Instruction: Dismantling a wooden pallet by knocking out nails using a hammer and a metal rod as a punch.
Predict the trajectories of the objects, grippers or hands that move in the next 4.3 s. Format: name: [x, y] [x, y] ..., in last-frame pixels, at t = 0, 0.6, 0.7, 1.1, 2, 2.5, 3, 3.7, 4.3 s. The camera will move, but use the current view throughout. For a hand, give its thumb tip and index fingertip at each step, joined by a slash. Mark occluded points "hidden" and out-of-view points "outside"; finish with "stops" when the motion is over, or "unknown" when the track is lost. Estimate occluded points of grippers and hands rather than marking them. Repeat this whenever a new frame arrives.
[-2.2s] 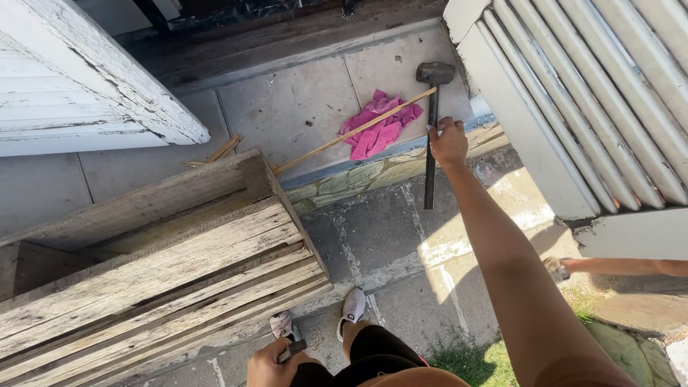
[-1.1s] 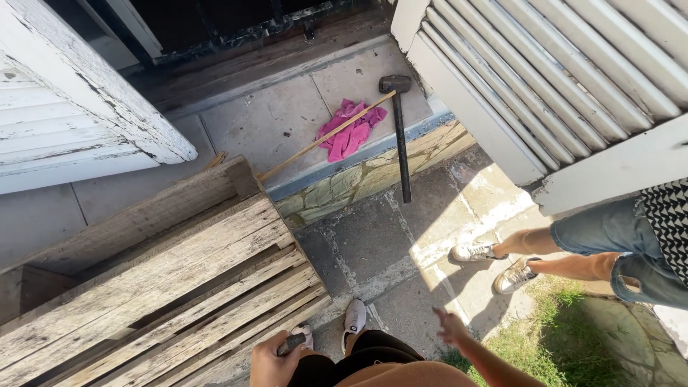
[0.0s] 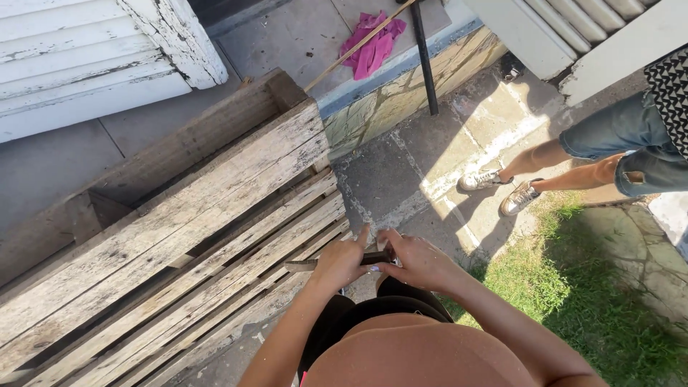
metal rod (chisel punch): [340, 261] [420, 178] [408, 165] [375, 133] [352, 119] [361, 119] [354, 117] [373, 149] [372, 141]
left hand: [365, 265]/[366, 229] [431, 185]/[422, 173] [411, 179]/[404, 154] [352, 251]/[334, 232] [300, 211]/[288, 196] [227, 123]/[193, 117] [228, 125]/[201, 121] [224, 126]/[206, 124] [227, 119]/[207, 117]
right hand: [377, 265]/[376, 239] [426, 158]/[438, 172] [419, 139]/[435, 154] [373, 120]/[395, 127] [343, 114]/[361, 117] [356, 97]/[370, 118] [344, 85]/[356, 102] [385, 147]/[379, 144] [374, 142]/[379, 135]

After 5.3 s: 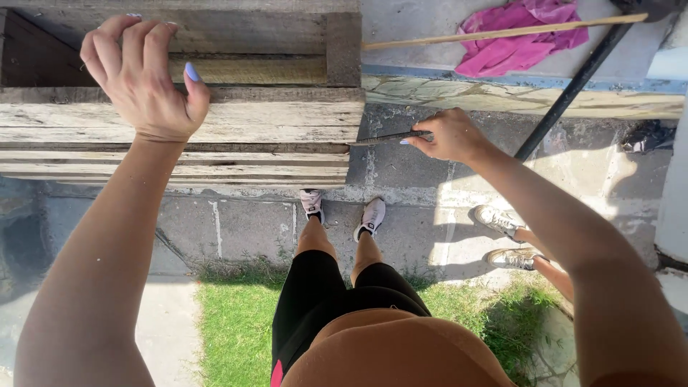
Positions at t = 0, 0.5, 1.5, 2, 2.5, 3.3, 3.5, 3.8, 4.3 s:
metal rod (chisel punch): [403, 135] [406, 198] [379, 152] [350, 145] [355, 141] [382, 125] [379, 125] [377, 120] [376, 137]
left hand: [189, 67]/[173, 31] [184, 60]/[177, 32] [184, 59]/[164, 28] [190, 59]/[158, 19] [242, 134]/[233, 116] [338, 127]/[341, 95] [275, 84]/[241, 54] [214, 48]/[174, 9] [213, 60]/[174, 33]
right hand: [407, 139]/[411, 128] [412, 204]/[411, 199] [375, 156]/[387, 163] [333, 129]/[353, 136] [350, 121]/[365, 129] [391, 71]/[383, 72] [385, 76]/[380, 76] [391, 78]/[387, 84] [376, 98]/[389, 120]

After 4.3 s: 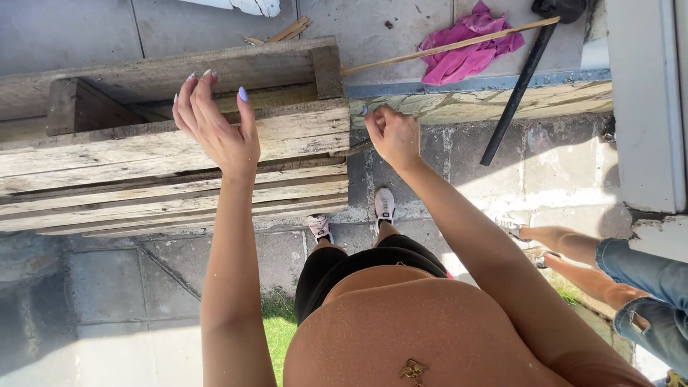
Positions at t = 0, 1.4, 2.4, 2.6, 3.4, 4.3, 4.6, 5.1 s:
black-handled sledge hammer: [532, 60] [532, 60] [532, 60] [532, 60] [532, 60] [544, 114] [534, 223] [463, 202]
metal rod (chisel punch): [369, 143] [388, 148] [374, 141] [368, 140] [369, 154] [382, 143] [383, 153] [384, 151]
left hand: [240, 92]/[213, 76] [257, 72]/[236, 53] [262, 81]/[242, 59] [258, 77]/[242, 59] [398, 150]/[389, 151] [406, 141]/[401, 151] [407, 149]/[401, 158] [409, 153]/[404, 158]
right hand: [364, 111]/[377, 129] [382, 136]/[402, 153] [371, 106]/[380, 131] [368, 103]/[377, 128] [383, 136]/[392, 100] [519, 117]/[519, 134] [510, 218]/[504, 241] [463, 203]/[450, 232]

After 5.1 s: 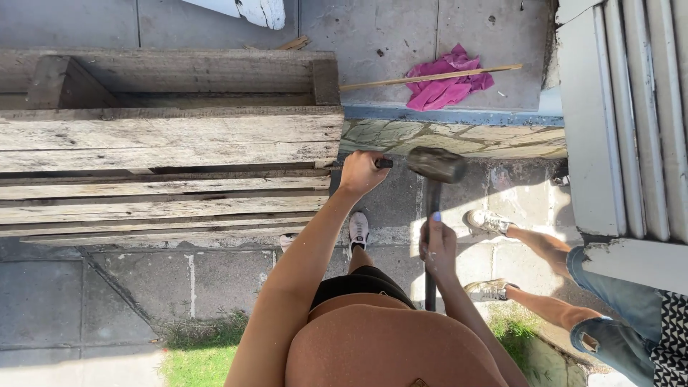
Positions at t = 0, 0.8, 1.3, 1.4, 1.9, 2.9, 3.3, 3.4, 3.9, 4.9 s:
black-handled sledge hammer: [433, 210] [430, 198] [433, 203] [465, 207] [464, 206] [436, 202] [491, 151] [497, 135] [497, 84] [487, 96]
metal rod (chisel punch): [362, 164] [362, 165] [360, 164] [362, 166] [364, 166] [360, 165] [359, 168] [359, 167] [353, 165] [351, 155]
left hand: [385, 168]/[380, 173] [384, 168]/[382, 167] [385, 172]/[383, 171] [385, 172]/[382, 172] [388, 168]/[383, 172] [382, 168]/[378, 171] [380, 170]/[378, 172] [378, 169]/[377, 171] [376, 163]/[373, 170] [290, 87]/[263, 118]
right hand: [433, 213]/[420, 242] [436, 198]/[423, 233] [440, 207]/[430, 242] [468, 209]/[447, 242] [468, 206]/[450, 240] [439, 198]/[425, 229] [489, 152]/[482, 165] [495, 135]/[491, 146] [491, 89]/[506, 96] [368, 117]/[365, 136]

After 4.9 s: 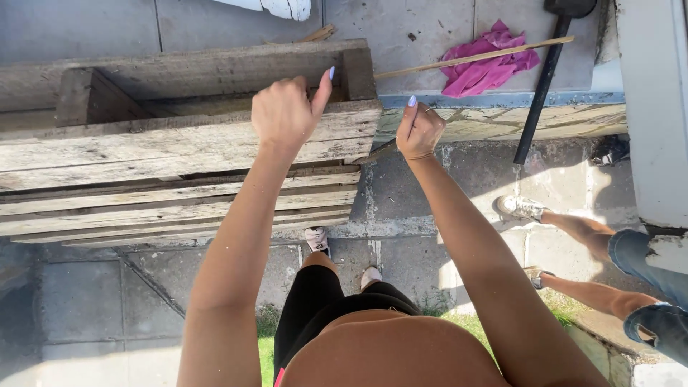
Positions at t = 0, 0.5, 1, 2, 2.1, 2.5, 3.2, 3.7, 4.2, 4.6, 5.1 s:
metal rod (chisel punch): [393, 145] [395, 139] [394, 134] [412, 146] [409, 148] [404, 133] [383, 183] [404, 155] [401, 129] [402, 119] [404, 117]
left hand: [329, 74]/[299, 111] [326, 67]/[294, 105] [316, 52]/[288, 92] [325, 57]/[298, 98] [329, 58]/[302, 96] [327, 61]/[301, 97] [329, 60]/[298, 99] [334, 63]/[304, 98] [344, 66]/[306, 99] [333, 45]/[304, 95] [324, 48]/[298, 83]
right hand: [413, 102]/[408, 123] [417, 94]/[408, 113] [415, 85]/[407, 107] [440, 108]/[422, 130] [441, 116]/[423, 137] [427, 94]/[413, 116] [399, 184]/[386, 187] [430, 126]/[415, 145] [418, 85]/[398, 107] [420, 66]/[407, 94] [414, 82]/[408, 107]

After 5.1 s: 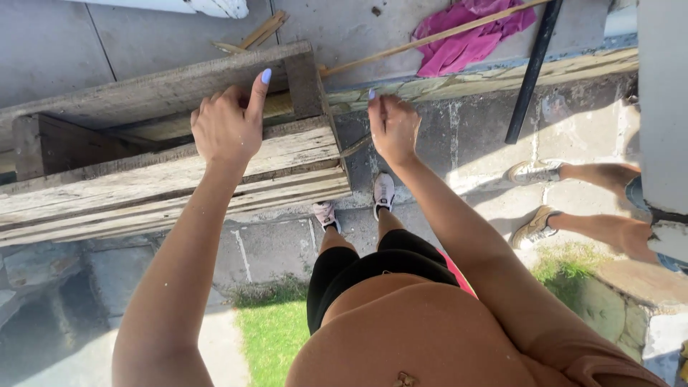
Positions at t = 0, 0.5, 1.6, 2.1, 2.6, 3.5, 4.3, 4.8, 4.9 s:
black-handled sledge hammer: [542, 43] [542, 43] [542, 43] [542, 43] [542, 43] [687, 36] [478, 180] [468, 188] [468, 194]
metal rod (chisel punch): [370, 138] [409, 206] [385, 168] [384, 164] [381, 160] [384, 162] [383, 150] [385, 150] [386, 154]
left hand: [267, 86]/[253, 117] [289, 126]/[282, 126] [411, 175]/[401, 177] [410, 166]/[401, 170] [411, 158]/[399, 162] [409, 168]/[402, 167] [407, 153]/[403, 153] stops
right hand: [375, 101]/[375, 124] [413, 204]/[411, 208] [572, 184]/[560, 176] [587, 182]/[576, 175] [590, 148]/[585, 145] [669, 74]/[628, 114] [475, 175]/[459, 203] [474, 171]/[461, 204] [465, 175]/[457, 209]

